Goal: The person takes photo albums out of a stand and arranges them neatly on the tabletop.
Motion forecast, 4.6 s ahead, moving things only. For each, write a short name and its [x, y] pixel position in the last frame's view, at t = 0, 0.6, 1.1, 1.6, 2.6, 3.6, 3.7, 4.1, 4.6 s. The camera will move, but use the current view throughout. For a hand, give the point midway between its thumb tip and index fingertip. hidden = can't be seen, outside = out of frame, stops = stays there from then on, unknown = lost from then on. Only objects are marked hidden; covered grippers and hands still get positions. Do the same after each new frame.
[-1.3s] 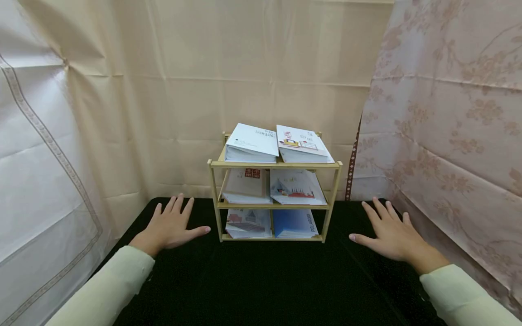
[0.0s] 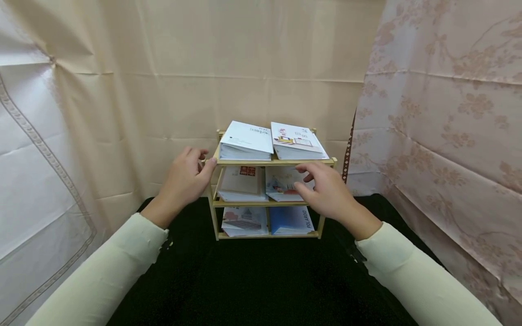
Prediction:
left hand: [214, 156] [217, 150] [219, 148] [224, 151] [227, 155] [225, 156] [225, 157] [226, 159] [223, 162]
right hand: [294, 176] [283, 168] [274, 166] [272, 163] [270, 166] [270, 169] stops

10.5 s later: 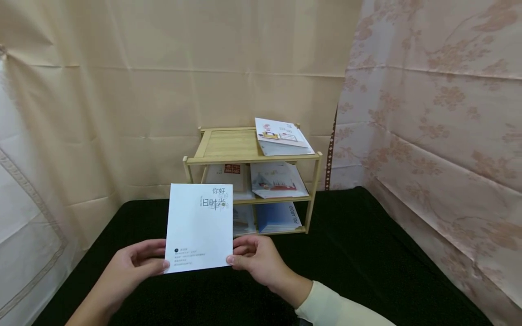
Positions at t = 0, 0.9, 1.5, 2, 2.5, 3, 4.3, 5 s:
white photo album with Chinese title: [200, 226] [180, 234] [170, 239] [161, 239] [157, 236] [158, 227] [168, 226] [169, 227]
left hand: [170, 250] [150, 255] [143, 256] unknown
right hand: [230, 253] [208, 259] [199, 264] [189, 264] [183, 260] [182, 246] [190, 243] [191, 241]

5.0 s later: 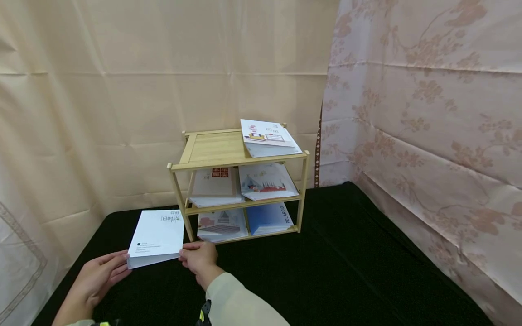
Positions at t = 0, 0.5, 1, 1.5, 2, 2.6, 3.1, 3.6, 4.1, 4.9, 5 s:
white photo album with Chinese title: [157, 237] [159, 238] [158, 239] [160, 239] [160, 239] [161, 240] [165, 247] stops
left hand: [130, 249] [132, 250] [131, 251] [132, 252] [130, 252] [137, 239] [150, 222] [169, 220] [187, 211] [215, 188] [217, 183]
right hand: [181, 250] [183, 250] [183, 249] [183, 251] [183, 254] [186, 253] [199, 249] [207, 247] [223, 230] [246, 202] [250, 195]

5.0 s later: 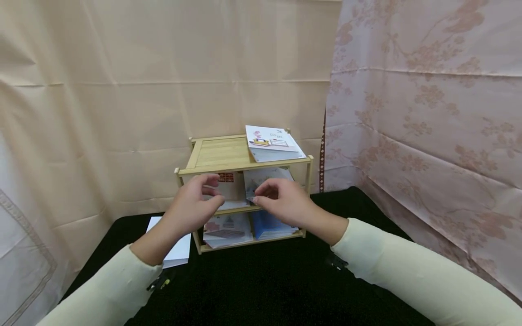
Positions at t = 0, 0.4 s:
left hand: [223, 187] [230, 172]
right hand: [255, 198] [270, 178]

